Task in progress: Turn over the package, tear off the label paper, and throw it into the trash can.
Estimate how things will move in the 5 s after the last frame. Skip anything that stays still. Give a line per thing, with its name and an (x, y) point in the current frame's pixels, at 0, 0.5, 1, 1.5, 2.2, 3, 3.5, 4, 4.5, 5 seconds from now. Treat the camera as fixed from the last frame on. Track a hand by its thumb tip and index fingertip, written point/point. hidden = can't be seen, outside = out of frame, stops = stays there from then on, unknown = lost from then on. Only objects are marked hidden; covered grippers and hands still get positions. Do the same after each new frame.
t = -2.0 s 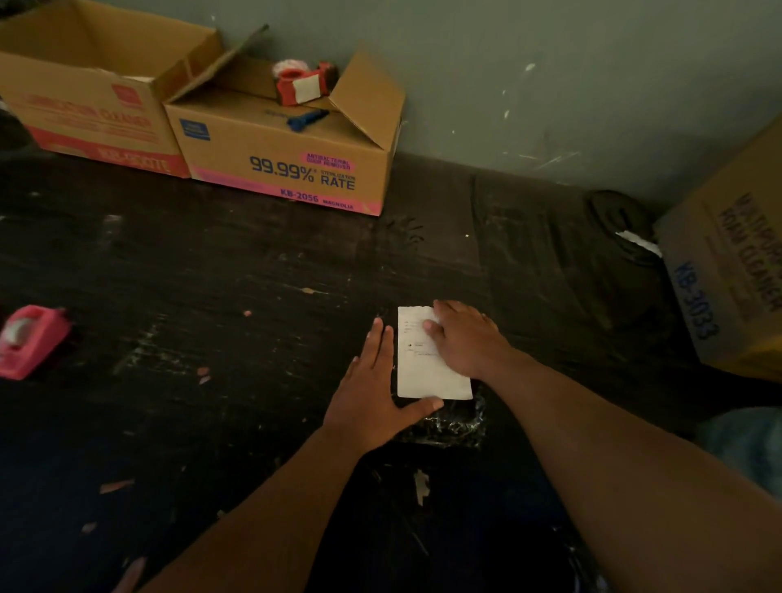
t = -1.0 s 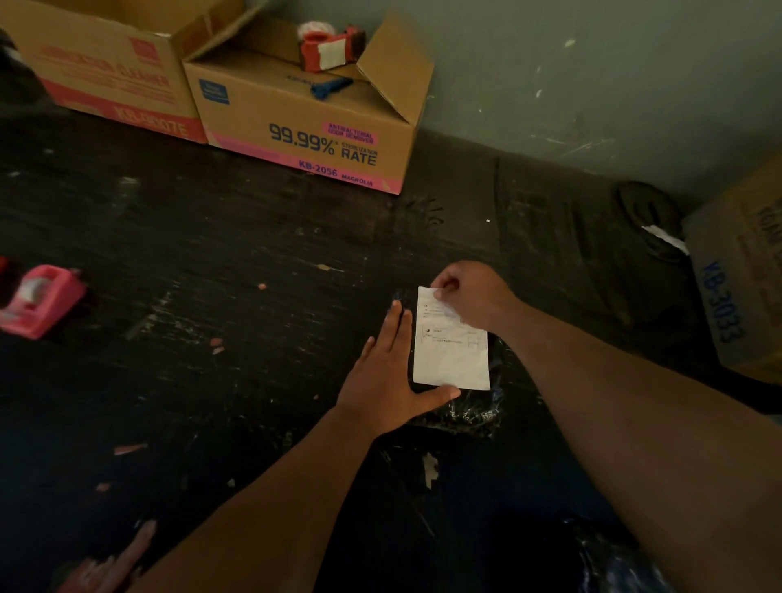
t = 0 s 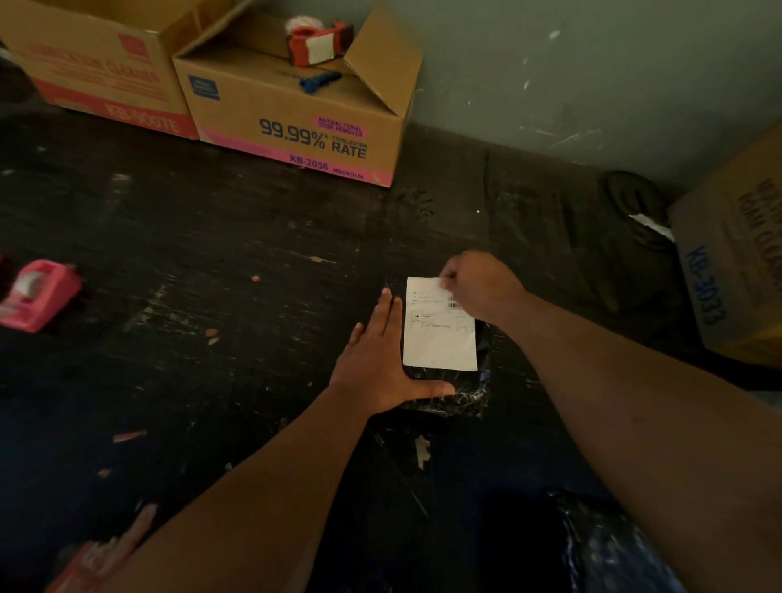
white paper label: (440, 324) (440, 327) (440, 329) (441, 330) (442, 341) (450, 348) (461, 356) (470, 354) (536, 332) outside
left hand: (452, 391)/(397, 293) (452, 392)/(399, 294) (452, 392)/(399, 294) (452, 390)/(401, 294) (450, 389)/(400, 296) (452, 389)/(398, 296) (451, 393)/(398, 298) (451, 393)/(399, 298) (454, 398)/(401, 298) (625, 393)/(565, 332)
right hand: (443, 283)/(441, 279) (437, 268)/(435, 252) (440, 286)/(433, 286) (446, 292)/(435, 286) (448, 312)/(443, 308) (460, 314)/(454, 312) (479, 321)/(471, 316) (503, 313)/(490, 310) (586, 274)/(570, 273) outside

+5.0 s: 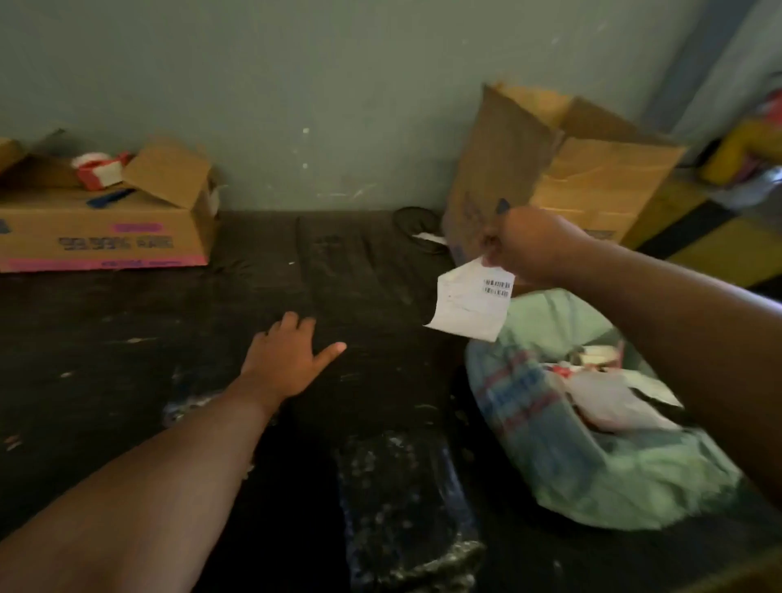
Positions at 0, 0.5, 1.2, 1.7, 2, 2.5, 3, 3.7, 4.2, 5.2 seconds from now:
white paper label: (473, 300) (715, 322) (689, 311) (675, 313) (705, 328) (677, 358) hidden hidden hidden hidden
left hand: (343, 343)/(312, 320) (561, 357)/(537, 333) (553, 356)/(527, 323) (558, 357)/(534, 324) (562, 357)/(536, 323) (574, 355)/(534, 325) (342, 323)/(317, 305) (214, 387)/(184, 347) (222, 402)/(186, 351) (156, 554)/(137, 503)
right hand: (485, 256)/(485, 253) (750, 287)/(737, 276) (726, 281)/(719, 275) (716, 286)/(707, 282) (720, 286)/(703, 286) (697, 288)/(675, 287) (407, 316)/(406, 298) (239, 368)/(246, 363) (220, 364)/(251, 370) (238, 363)/(264, 332)

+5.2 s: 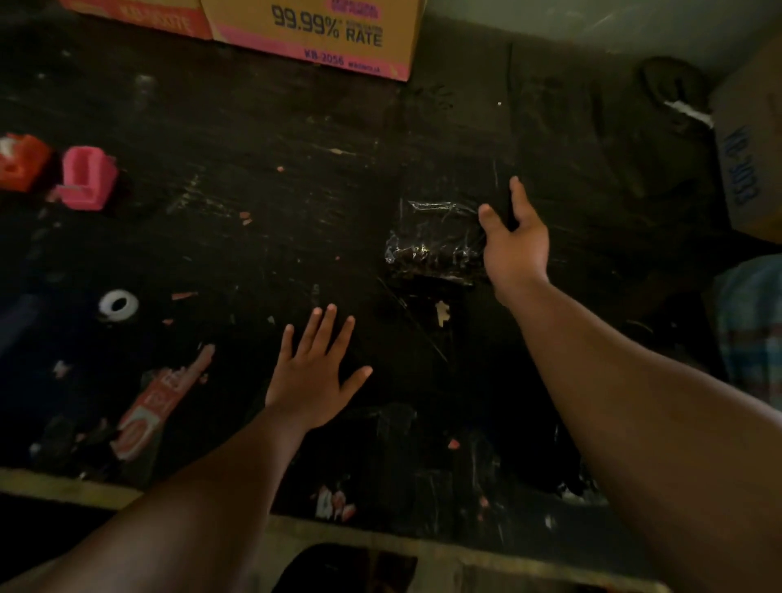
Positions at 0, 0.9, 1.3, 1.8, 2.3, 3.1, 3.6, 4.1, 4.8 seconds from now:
black plastic-wrapped package: (440, 225) (434, 384) (441, 393) stops
left hand: (368, 363)/(349, 313) (357, 390)/(338, 342) (375, 314)/(354, 292) (442, 272)/(405, 193) (454, 259)/(408, 190) (455, 265)/(413, 184) (455, 269)/(411, 187) (449, 275)/(411, 187) (450, 273)/(411, 191)
right hand: (488, 207)/(520, 179) (471, 399)/(499, 371) (475, 316)/(492, 289) (465, 221)/(474, 196) (441, 196)/(442, 173) (448, 194)/(443, 169) (449, 178)/(446, 181) (455, 185)/(446, 185) (461, 186)/(451, 188)

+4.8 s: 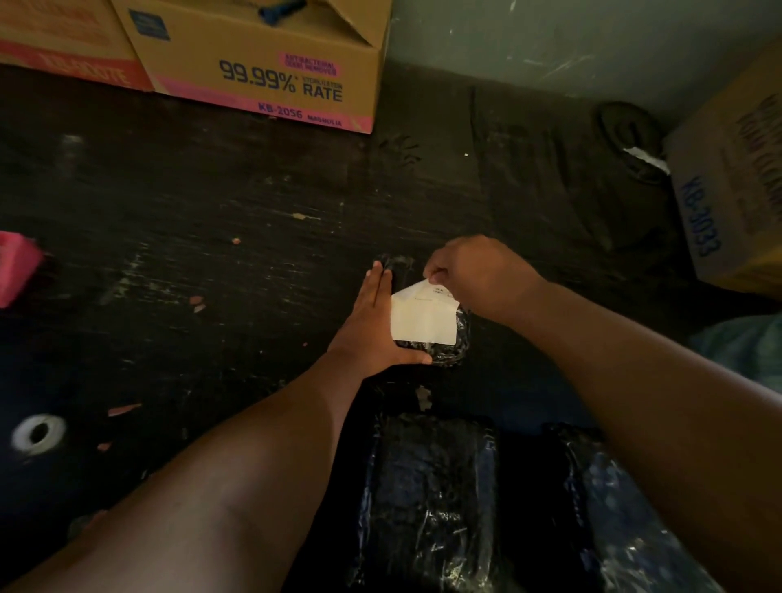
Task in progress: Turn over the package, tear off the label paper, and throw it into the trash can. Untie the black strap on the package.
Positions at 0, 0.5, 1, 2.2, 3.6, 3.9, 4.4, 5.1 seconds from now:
white paper label: (424, 312) (429, 318) (446, 324) outside outside outside outside hidden
left hand: (429, 359)/(382, 268) (431, 357)/(386, 273) (432, 357)/(384, 272) (749, 385)/(705, 317) outside outside (570, 349)/(534, 293) (427, 329)/(425, 291)
right hand: (437, 275)/(425, 273) (441, 282)/(431, 280) (467, 299)/(452, 296) outside outside outside (698, 376)/(677, 341) (438, 350)/(433, 342)

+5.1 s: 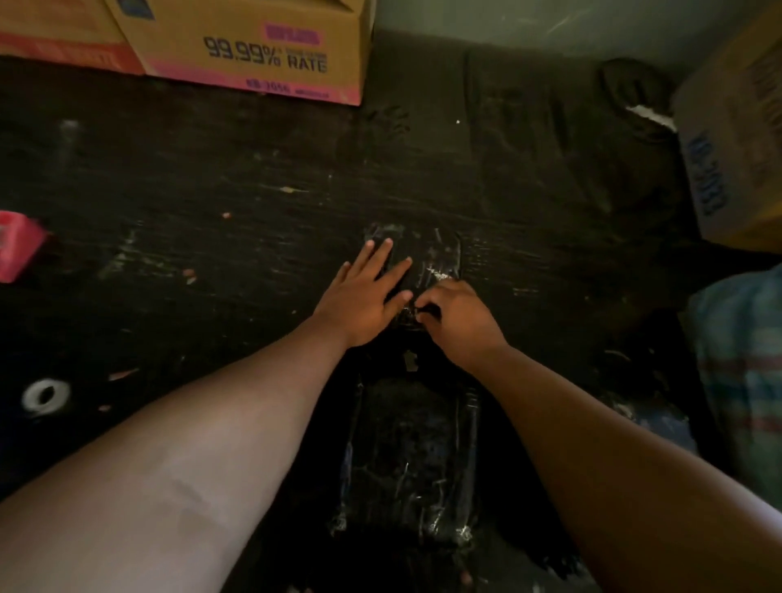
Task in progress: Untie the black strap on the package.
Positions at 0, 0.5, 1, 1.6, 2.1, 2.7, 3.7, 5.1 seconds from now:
left hand: (409, 292)/(409, 257) (409, 326)/(402, 256) (402, 295)/(401, 255) (399, 291)/(401, 256) (400, 292)/(401, 256) (406, 291)/(402, 257) stops

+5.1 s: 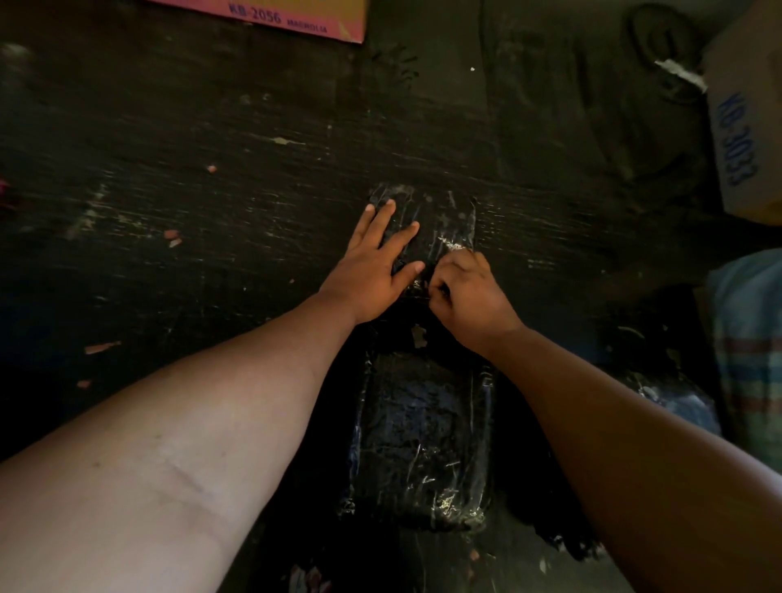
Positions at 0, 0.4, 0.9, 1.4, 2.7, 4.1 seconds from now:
black plastic-wrapped package: (423, 240) (423, 240) (423, 240) (423, 240) (406, 249) (428, 444)
left hand: (418, 263)/(412, 222) (417, 263)/(411, 223) (417, 266)/(411, 224) (416, 266)/(411, 221) (344, 389)/(324, 335) (334, 442)/(322, 384)
right hand: (434, 293)/(434, 292) (427, 279)/(431, 281) (430, 293)/(432, 286) (442, 266)/(431, 270) (425, 251)/(456, 218) (475, 463)/(488, 414)

